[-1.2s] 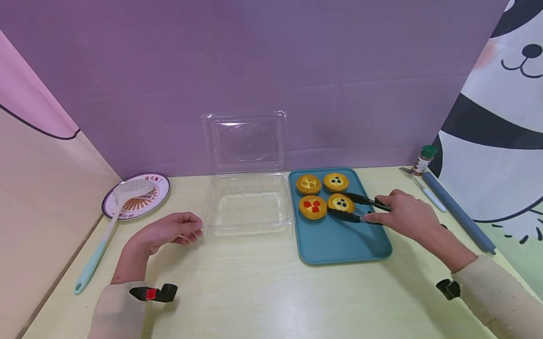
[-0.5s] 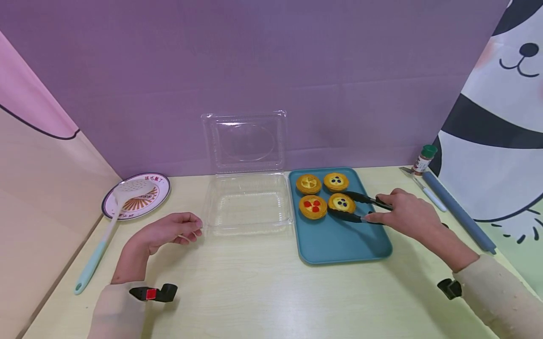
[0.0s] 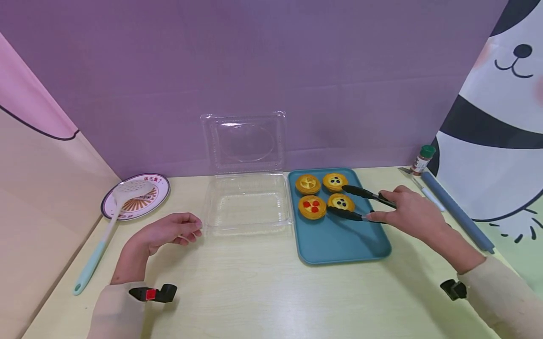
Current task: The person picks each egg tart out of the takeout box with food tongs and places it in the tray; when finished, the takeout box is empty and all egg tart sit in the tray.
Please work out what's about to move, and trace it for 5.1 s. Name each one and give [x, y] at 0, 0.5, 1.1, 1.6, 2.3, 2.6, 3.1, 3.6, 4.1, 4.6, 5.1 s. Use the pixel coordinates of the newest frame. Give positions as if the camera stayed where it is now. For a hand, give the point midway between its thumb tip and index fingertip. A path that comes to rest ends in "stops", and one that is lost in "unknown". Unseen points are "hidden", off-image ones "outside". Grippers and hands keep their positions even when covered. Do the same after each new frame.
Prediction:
black food tongs: [378, 208] [393, 194] [414, 203] [417, 214] stops
right hand: [363, 205] [383, 189] [405, 197] [404, 208] [404, 214] [405, 211] [406, 211] [407, 203] [380, 199] [375, 199] [370, 197]

